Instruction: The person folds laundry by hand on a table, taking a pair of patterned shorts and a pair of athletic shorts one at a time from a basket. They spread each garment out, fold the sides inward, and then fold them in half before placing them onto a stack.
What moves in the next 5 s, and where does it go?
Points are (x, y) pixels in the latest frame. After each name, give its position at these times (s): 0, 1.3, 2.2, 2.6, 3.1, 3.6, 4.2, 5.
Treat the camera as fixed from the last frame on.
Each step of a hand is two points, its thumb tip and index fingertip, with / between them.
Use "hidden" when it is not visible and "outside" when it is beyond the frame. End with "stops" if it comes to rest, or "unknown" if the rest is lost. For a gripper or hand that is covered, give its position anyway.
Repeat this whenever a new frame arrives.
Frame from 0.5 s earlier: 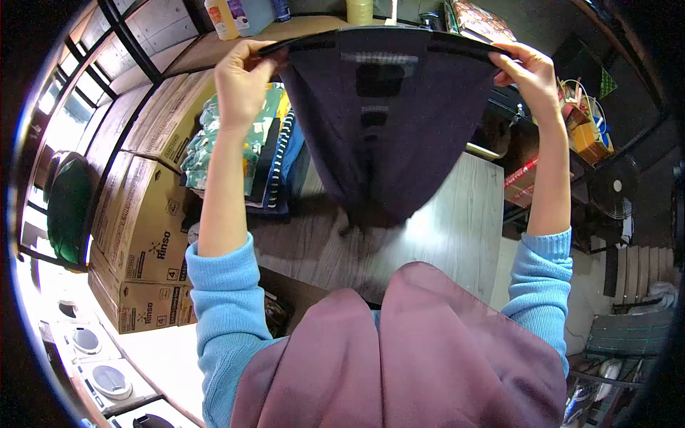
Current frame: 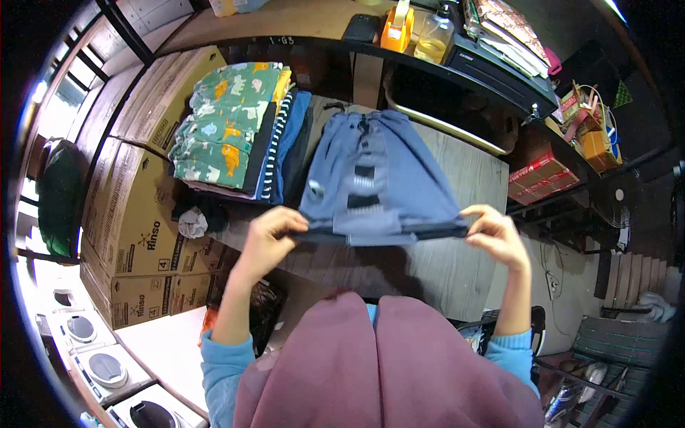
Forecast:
blue-gray athletic shorts with black patches: (372, 182) (374, 220) (374, 224) (376, 224) (346, 195) (185, 110) (238, 131) (228, 126)
left hand: (291, 240)/(300, 230) (319, 219)/(310, 207) (313, 250)/(305, 248) (347, 256)/(325, 246) (255, 210)/(268, 206) (164, 160)/(162, 151) (235, 192)/(232, 184) (163, 154)/(160, 149)
right hand: (471, 239)/(474, 237) (415, 235)/(430, 219) (436, 243)/(442, 242) (410, 249)/(423, 246) (409, 124)/(407, 130) (245, 33)/(250, 39) (266, 63)/(274, 61) (271, 60)/(272, 59)

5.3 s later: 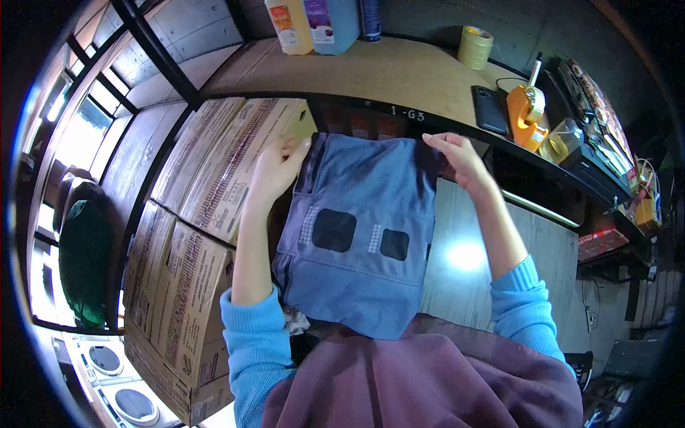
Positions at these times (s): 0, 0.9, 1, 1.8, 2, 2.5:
blue-gray athletic shorts with black patches: (359, 230) (375, 233) stops
left hand: (306, 145)/(293, 143) (347, 172)/(333, 136) (356, 193)/(349, 156) (395, 242)/(366, 203) (383, 252)/(361, 224) (451, 328)/(445, 308)
right hand: (426, 136)/(426, 142) (369, 166)/(388, 135) (364, 183)/(381, 153) (463, 345)/(475, 316) (502, 359)/(517, 337) (551, 402)/(561, 396)

